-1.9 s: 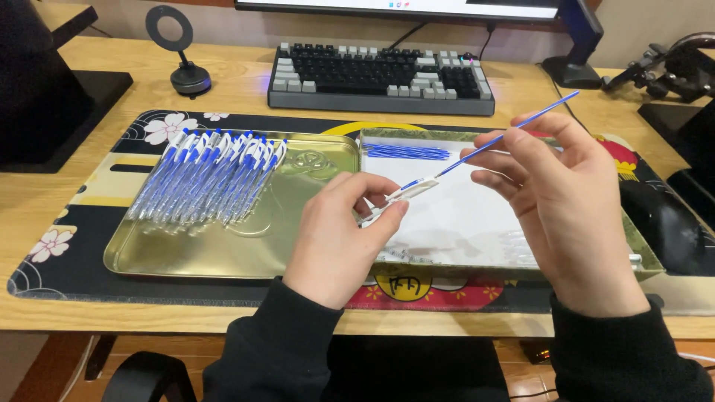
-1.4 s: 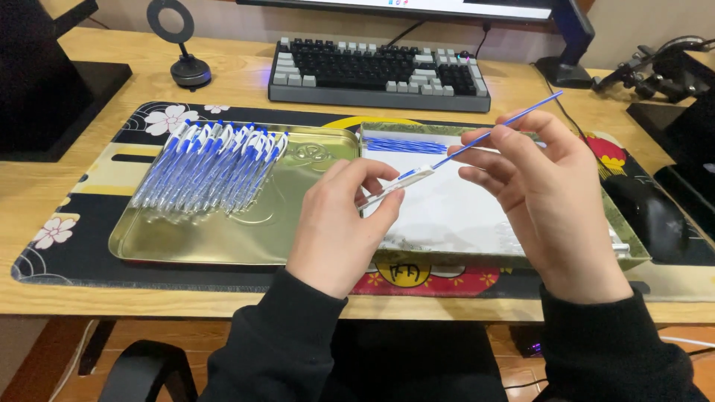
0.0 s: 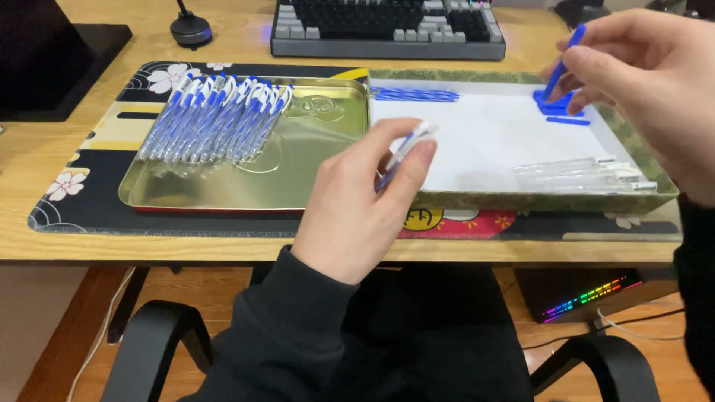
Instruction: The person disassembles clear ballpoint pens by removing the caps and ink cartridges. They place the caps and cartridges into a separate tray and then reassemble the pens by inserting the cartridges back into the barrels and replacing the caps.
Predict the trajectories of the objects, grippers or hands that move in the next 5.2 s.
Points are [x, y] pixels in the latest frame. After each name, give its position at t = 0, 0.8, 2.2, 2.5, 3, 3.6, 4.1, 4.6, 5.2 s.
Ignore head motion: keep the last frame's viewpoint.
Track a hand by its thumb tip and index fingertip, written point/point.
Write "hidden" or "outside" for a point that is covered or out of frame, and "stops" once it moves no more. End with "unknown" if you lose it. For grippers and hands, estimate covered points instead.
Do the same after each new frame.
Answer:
clear pen barrel with white clip: [400, 156] [395, 193] [415, 225] [413, 226] [410, 232] [411, 232] [412, 230] [431, 228] [422, 231]
blue pen plunger cap: [564, 63] [489, 138] [477, 182] [472, 185] [457, 198] [447, 201] [447, 209] [464, 207] [460, 210]
left hand: [427, 149]/[427, 136] [436, 170]/[434, 180] [455, 209]/[452, 209] [450, 212]/[450, 209] [449, 222]/[450, 221] [443, 239]/[451, 196] [448, 236]/[457, 201] [464, 239]/[468, 207] [452, 238]/[453, 213]
right hand: [568, 54]/[564, 50] [511, 124]/[514, 122] [494, 178]/[503, 167] [493, 174]/[495, 162] [478, 173]/[486, 169] [458, 185]/[466, 189] [451, 202]/[454, 205] [481, 213]/[460, 220] [498, 222]/[458, 209]

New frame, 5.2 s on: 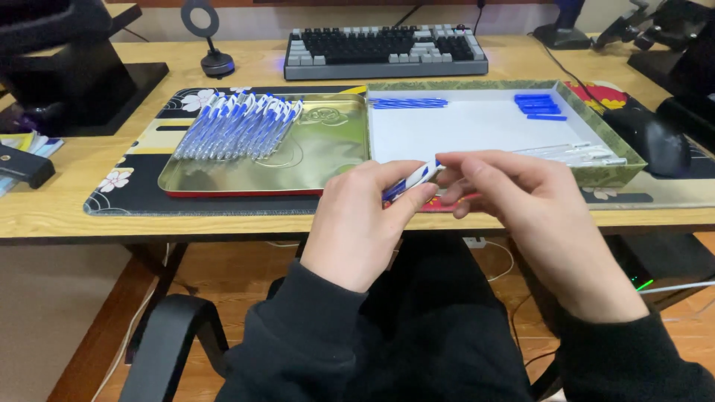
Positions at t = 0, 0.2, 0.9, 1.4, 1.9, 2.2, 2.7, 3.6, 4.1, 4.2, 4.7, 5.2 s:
clear pen barrel with white clip: [407, 184] [392, 149] hidden hidden hidden hidden hidden hidden hidden hidden hidden hidden
blue pen plunger cap: [437, 164] [416, 126] hidden hidden hidden hidden hidden hidden hidden hidden hidden hidden
clear pen barrel with white clip: hidden hidden hidden hidden hidden [547, 155] [447, 66] [342, 43] [328, 28] [352, 53] [392, 94] [385, 102]
small metal spring: hidden hidden hidden hidden hidden hidden hidden hidden [422, 168] [422, 165] [427, 128] [432, 86]
left hand: [430, 184]/[433, 171] [410, 152]/[411, 149] [303, 119]/[286, 106] [341, 127]/[351, 123] [355, 154]/[365, 164] [352, 150]/[362, 149] [427, 107]/[428, 84] [339, 37]/[339, 37] [341, 27]/[349, 25] [369, 42]/[373, 37] [403, 88]/[408, 95] [392, 102]/[397, 87]
right hand: [464, 163]/[435, 164] [485, 155]/[455, 144] [497, 135]/[475, 131] [529, 111]/[530, 118] [529, 148]/[527, 154] [527, 149]/[522, 152] [442, 63]/[450, 58] [404, 157]/[399, 162] [426, 163]/[422, 170] [424, 159]/[423, 164] [419, 117]/[415, 122] [438, 78]/[432, 79]

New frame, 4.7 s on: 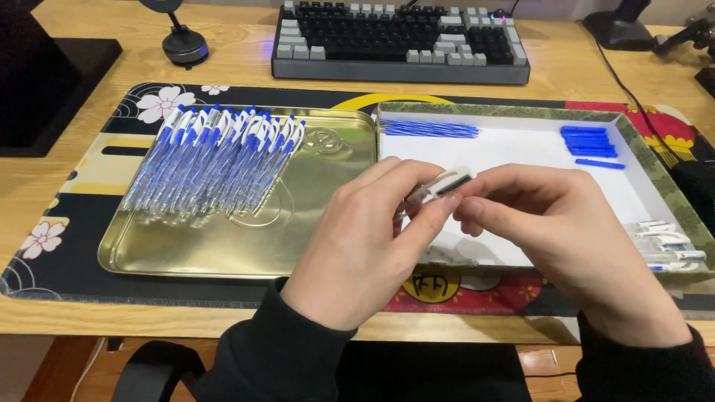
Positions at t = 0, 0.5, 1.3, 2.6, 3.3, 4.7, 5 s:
clear pen barrel with white clip: [430, 192] [416, 187] [417, 191] [403, 189] [398, 182] [439, 211] [419, 197]
small metal spring: [467, 215] [485, 169] [470, 173] hidden hidden hidden hidden
thin blue ink cartridge: hidden hidden hidden [428, 131] [447, 187] [488, 165] [588, 116]
left hand: [451, 196]/[453, 190] [428, 197]/[434, 161] [431, 199]/[425, 187] [417, 194]/[415, 181] [428, 176]/[417, 194] [495, 221]/[458, 235] [467, 194]/[452, 164]
right hand: [460, 205]/[453, 206] [497, 163]/[485, 154] [466, 184]/[456, 154] [467, 139]/[458, 150] [466, 195]/[467, 205] [480, 172]/[469, 158] [555, 121]/[512, 130]

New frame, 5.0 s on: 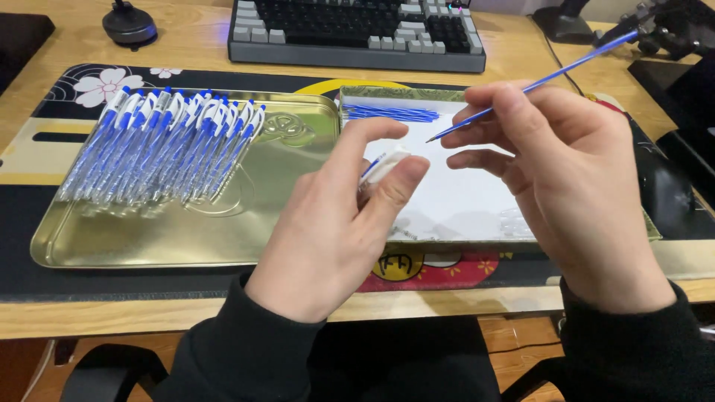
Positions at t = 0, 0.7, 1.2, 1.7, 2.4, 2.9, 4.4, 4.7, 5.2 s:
clear pen barrel with white clip: [377, 171] [369, 176] [344, 161] [364, 182] [366, 185] [313, 81] [403, 203] [407, 200] [415, 189]
thin blue ink cartridge: [532, 87] [493, 95] hidden hidden hidden [317, 91] hidden hidden hidden
blue pen plunger cap: hidden hidden hidden [537, 144] [537, 144] [541, 149] [490, 175] [482, 173] [460, 170]
left hand: [421, 161]/[410, 139] [413, 165]/[410, 159] [384, 147]/[375, 172] [402, 180]/[397, 180] [401, 180]/[398, 180] outside/[298, 6] [445, 196]/[451, 198] [449, 192]/[453, 194] [454, 187]/[448, 165]
right hand: [502, 92]/[465, 104] [468, 111]/[462, 101] [445, 171]/[430, 187] [445, 180]/[427, 183] [501, 216]/[496, 220] [553, 156]/[547, 161] [489, 179]/[477, 162] [493, 170]/[472, 156] [472, 172]/[464, 194]

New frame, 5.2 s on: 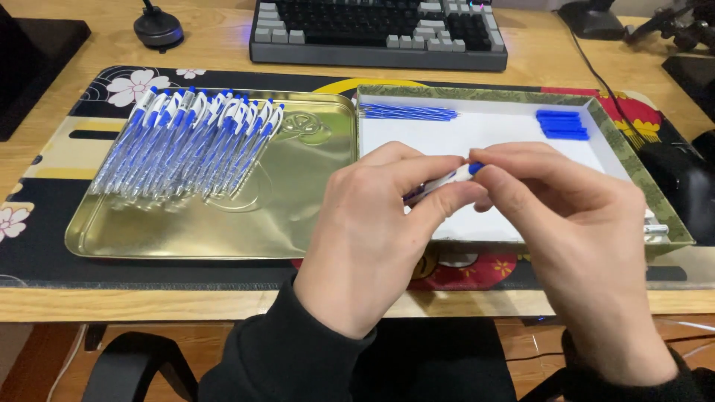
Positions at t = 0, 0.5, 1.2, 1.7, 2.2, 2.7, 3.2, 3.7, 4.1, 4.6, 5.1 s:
clear pen barrel with white clip: [430, 188] [254, 93] hidden hidden hidden hidden hidden hidden hidden hidden hidden
blue pen plunger cap: [476, 169] [277, 62] hidden hidden hidden hidden hidden hidden hidden hidden hidden
clear pen barrel with white clip: hidden hidden hidden hidden [580, 210] [586, 214] [504, 162] [309, 104] [322, 118] [437, 179] [436, 204]
small metal spring: hidden hidden hidden hidden hidden hidden hidden [416, 234] [393, 231] [431, 197] [489, 189]
left hand: [470, 186]/[465, 164] [270, 101]/[270, 81] [143, 55]/[155, 55] unknown
right hand: [490, 172]/[481, 194] [573, 167]/[537, 148] [591, 178]/[557, 181] [618, 181]/[580, 176] [609, 159]/[600, 156] [584, 209]/[571, 207] [514, 158]/[504, 160] [453, 200]/[448, 205] [397, 237]/[404, 244] [434, 207]/[424, 186] [510, 178]/[498, 168]

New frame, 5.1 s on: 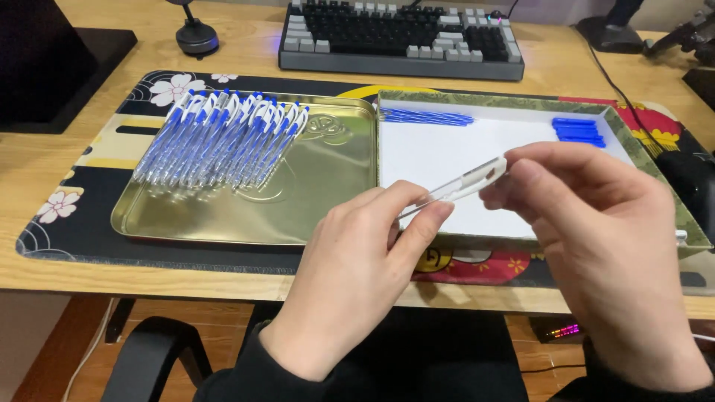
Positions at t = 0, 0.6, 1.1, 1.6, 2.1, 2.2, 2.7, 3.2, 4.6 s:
clear pen barrel with white clip: [449, 190] [465, 203] [456, 201] [431, 166] [412, 162] [413, 162] [394, 138] [381, 154] [373, 197]
small metal spring: [499, 179] [528, 178] hidden hidden hidden hidden hidden hidden hidden
thin blue ink cartridge: hidden hidden hidden hidden [415, 122] [415, 122] [428, 130] [509, 103] hidden
left hand: [444, 209]/[433, 223] [454, 223]/[442, 223] [441, 218]/[442, 218] [420, 188]/[429, 190] [400, 184]/[405, 186] [400, 183]/[405, 184] [376, 168]/[389, 141] [386, 159]/[400, 163] [407, 181]/[417, 187]
right hand: [518, 166]/[507, 157] [544, 165]/[539, 154] [511, 176]/[501, 167] [486, 121]/[472, 125] [427, 122]/[441, 128] [428, 122]/[439, 126] [435, 140]/[447, 137] [519, 118]/[484, 110] [565, 146]/[561, 154]

